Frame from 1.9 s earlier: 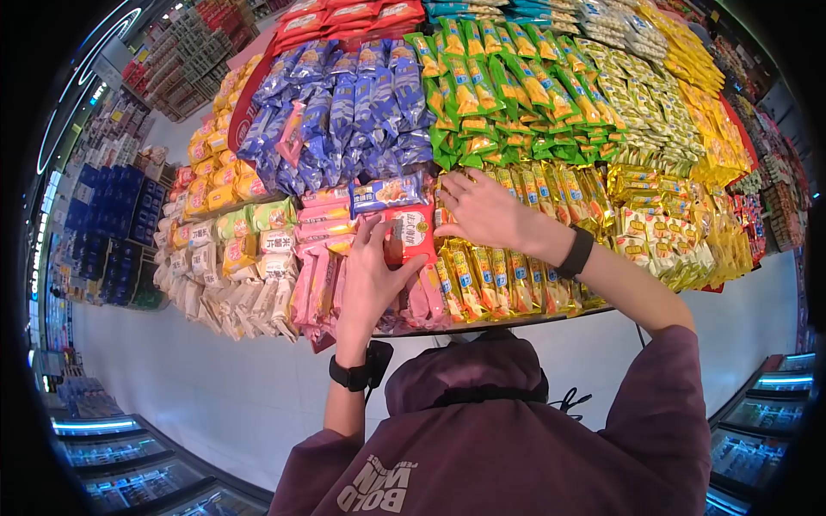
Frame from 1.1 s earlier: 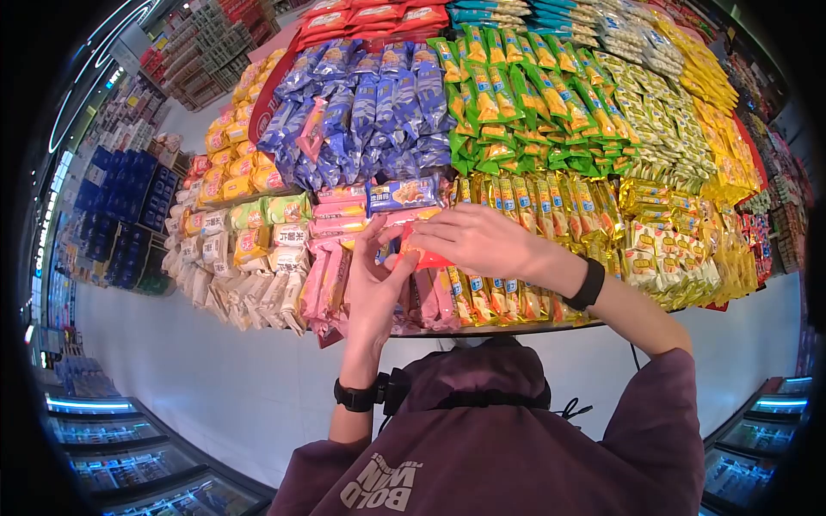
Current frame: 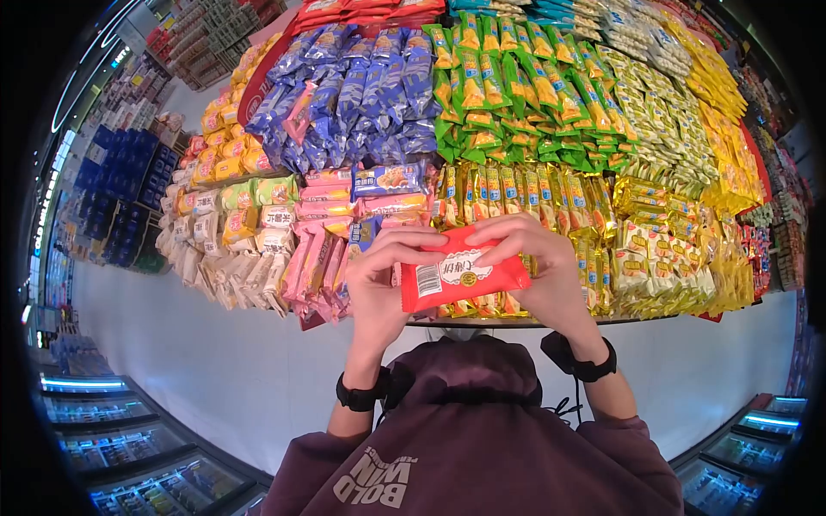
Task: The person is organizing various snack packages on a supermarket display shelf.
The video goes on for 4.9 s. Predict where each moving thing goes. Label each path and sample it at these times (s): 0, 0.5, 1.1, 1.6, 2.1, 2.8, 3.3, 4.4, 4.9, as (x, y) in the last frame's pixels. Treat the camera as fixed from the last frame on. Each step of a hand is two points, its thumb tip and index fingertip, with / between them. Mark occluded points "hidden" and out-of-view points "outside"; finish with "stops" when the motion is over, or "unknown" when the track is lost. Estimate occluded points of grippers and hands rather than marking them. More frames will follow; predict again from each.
red biscuit packet: (462, 270) (494, 252) (556, 283) (555, 294) (564, 311) (545, 303) (512, 299) (304, 293) (301, 281)
left hand: (452, 286)/(441, 254) (489, 263)/(482, 250) (534, 301)/(514, 270) (544, 317)/(530, 290) (541, 336)/(532, 304) (542, 322)/(528, 288) (498, 335)/(491, 298) (286, 287)/(289, 263) (310, 305)/(314, 273)
right hand: (481, 273)/(479, 258) (524, 269)/(544, 218) (572, 298)/(569, 260) (580, 290)/(566, 268) (586, 322)/(585, 283) (569, 324)/(574, 301) (547, 302)/(533, 289) (320, 288)/(343, 241) (313, 273)/(330, 242)

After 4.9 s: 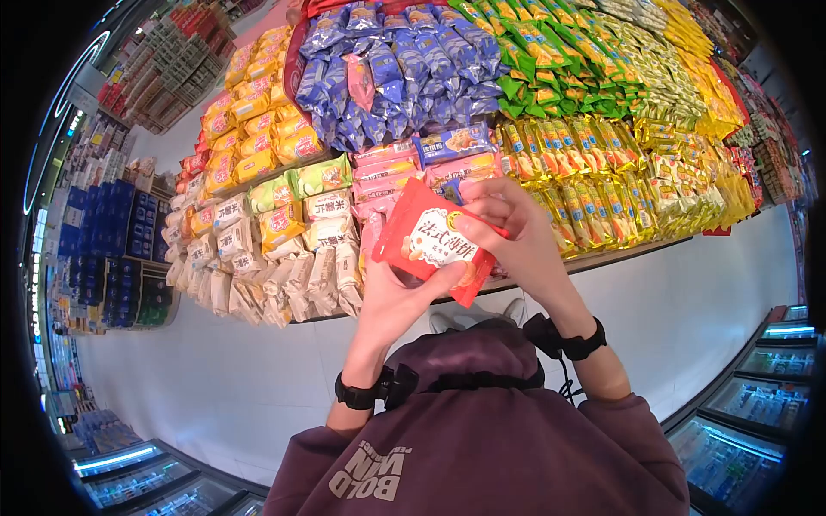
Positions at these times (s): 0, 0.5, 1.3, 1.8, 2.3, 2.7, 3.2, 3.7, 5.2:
red biscuit packet: (436, 241) (423, 227) (425, 5) outside outside outside stops
left hand: (459, 264)/(443, 232) (420, 240)/(407, 213) (388, 45)/(359, 19) outside outside outside outside outside outside
right hand: (460, 225)/(464, 192) (455, 253)/(451, 190) (454, 21)/outside outside outside outside outside outside outside

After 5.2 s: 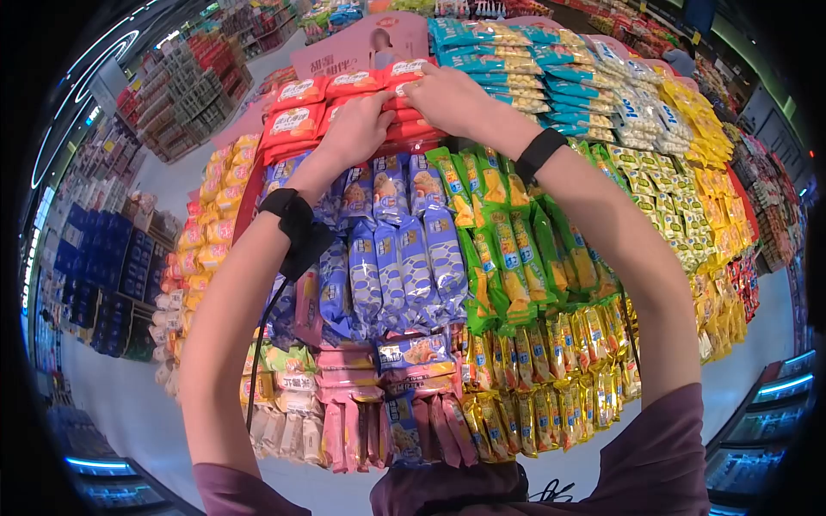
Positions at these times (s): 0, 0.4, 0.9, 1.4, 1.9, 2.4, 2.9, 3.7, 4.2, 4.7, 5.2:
red biscuit packet: (413, 94) (408, 94) (401, 98) (402, 111) (402, 111) (402, 111) (402, 111) hidden hidden hidden hidden
pink wafer packet: (307, 299) (307, 299) (307, 299) (302, 330) (297, 312) (294, 323) (293, 353) (359, 469) (352, 482) (349, 475) (356, 477)
left hand: (391, 115)/(391, 97) (381, 125)/(379, 97) (310, 149)/(302, 119) (258, 366)/(255, 345) (341, 481)/(335, 465) (340, 491)/(335, 478) (332, 495)/(328, 480) (364, 478)/(357, 465) (355, 499)/(346, 477) (351, 485)/(343, 464) (351, 492)/(352, 486)
right hand: (423, 108)/(420, 97) (427, 102)/(419, 98) (402, 116)/(398, 94) (307, 338)/(301, 310) (296, 348)/(317, 332) (297, 354)/(317, 342) (295, 377)/(313, 366) (380, 488)/(394, 482) (377, 496)/(375, 480) (372, 497)/(369, 479) (375, 499)/(375, 481)

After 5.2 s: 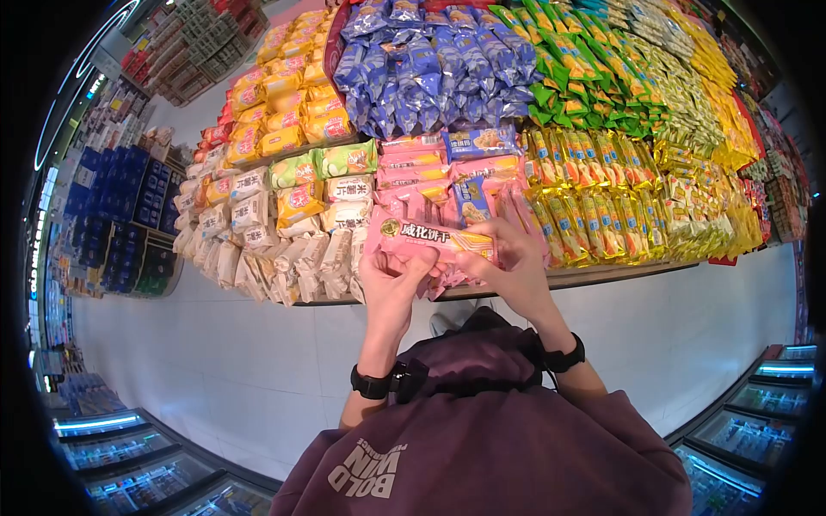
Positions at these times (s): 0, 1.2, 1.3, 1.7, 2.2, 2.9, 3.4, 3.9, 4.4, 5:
pink wafer packet: (434, 239) (436, 249) (441, 248) (450, 232) (457, 230) (451, 233) (453, 232) (458, 234) (465, 233) (465, 240)
left hand: (431, 250)/(430, 249) (446, 242)/(410, 222) (436, 240)/(409, 223) (431, 239)/(424, 232) (450, 244)/(434, 237) (416, 234)/(428, 241) (412, 230)/(427, 238) (402, 226)/(425, 223) (447, 247)/(437, 222) (460, 264)/(439, 223)
right hand: (461, 258)/(460, 238) (484, 240)/(470, 227) (479, 247)/(475, 222) (489, 229)/(484, 217) (509, 217)/(482, 235) (507, 223)/(486, 252) (491, 237)/(483, 224) (457, 252)/(462, 221) (496, 213)/(489, 220) (491, 232)/(498, 207)

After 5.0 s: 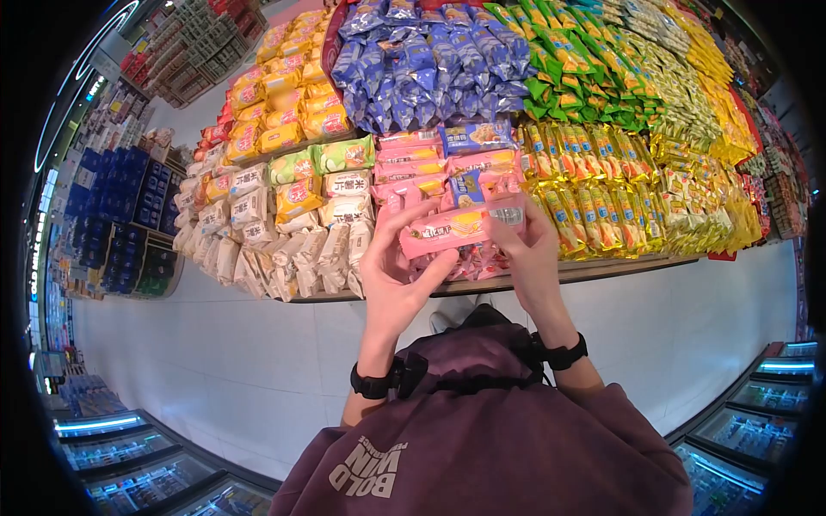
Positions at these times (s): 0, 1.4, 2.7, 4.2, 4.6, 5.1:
pink wafer packet: (460, 228) (517, 214) (558, 211) (476, 199) (481, 210) (457, 213)
blue sachima packet: (466, 190) (466, 190) (473, 202) (415, 206) (432, 203) (402, 211)
left hand: (455, 251)/(434, 211) (507, 239)/(504, 200) (490, 222)/(466, 193) (414, 227)/(405, 208) (430, 223)/(417, 201) (401, 234)/(388, 210)
right hand: (486, 220)/(493, 197) (517, 219)/(524, 165) (567, 211)/(551, 193) (494, 194)/(476, 170) (482, 209)/(484, 180) (451, 211)/(450, 191)

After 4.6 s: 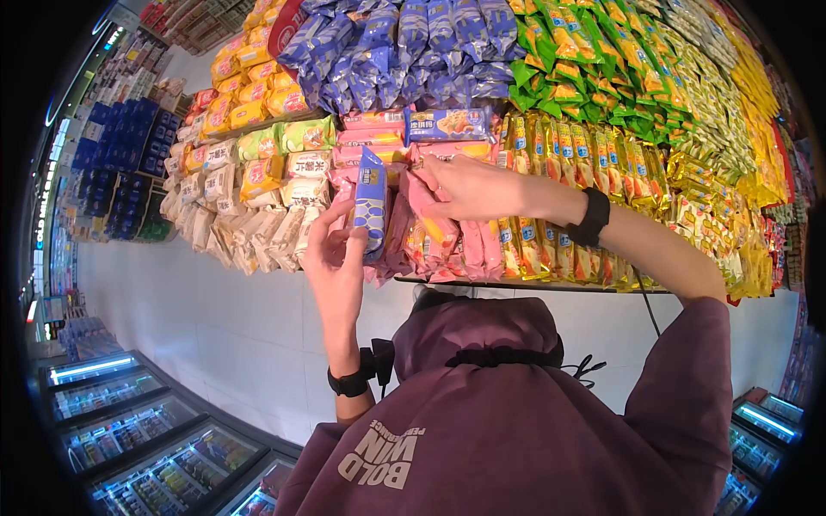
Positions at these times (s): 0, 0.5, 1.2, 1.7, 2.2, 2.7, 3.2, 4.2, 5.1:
pink wafer packet: (430, 215) (407, 213) (383, 232) (381, 222) hidden hidden hidden hidden hidden
blue sachima packet: (370, 204) (332, 214) (313, 222) (319, 216) (349, 201) (428, 200) (447, 199) (445, 226) (460, 211)
left hand: (359, 230)/(350, 204) (322, 242)/(313, 214) (304, 247)/(299, 223) (310, 242)/(302, 218) (389, 236)/(324, 186) (403, 207)/(357, 173) (435, 225)/(400, 182) (452, 259)/(429, 195) (442, 232)/(401, 176)
right hand: (428, 215)/(442, 180) (397, 211)/(405, 185) (383, 257)/(404, 214) (383, 242)/(396, 189) (381, 262)/(393, 201) (463, 232)/(454, 203) (494, 198)/(486, 171) (483, 247)/(468, 221) (488, 243)/(485, 181)

